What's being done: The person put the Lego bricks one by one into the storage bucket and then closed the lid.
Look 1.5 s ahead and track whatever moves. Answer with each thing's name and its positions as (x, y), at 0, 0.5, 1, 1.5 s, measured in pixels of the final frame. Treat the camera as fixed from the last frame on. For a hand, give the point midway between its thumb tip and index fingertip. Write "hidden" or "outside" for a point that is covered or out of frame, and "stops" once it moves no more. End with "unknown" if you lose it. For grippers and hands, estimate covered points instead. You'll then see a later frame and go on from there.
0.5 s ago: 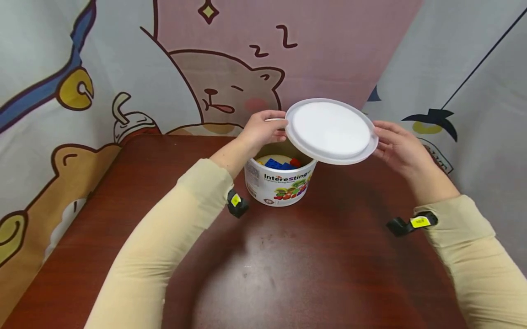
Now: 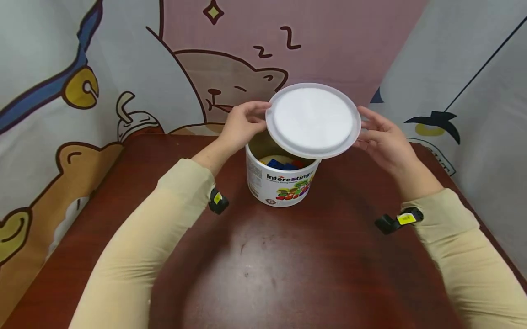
round white bucket lid: (314, 121) (306, 92) (289, 118) (286, 138)
left hand: (276, 114) (262, 95) (255, 107) (253, 128)
right hand: (363, 118) (349, 108) (334, 113) (326, 131)

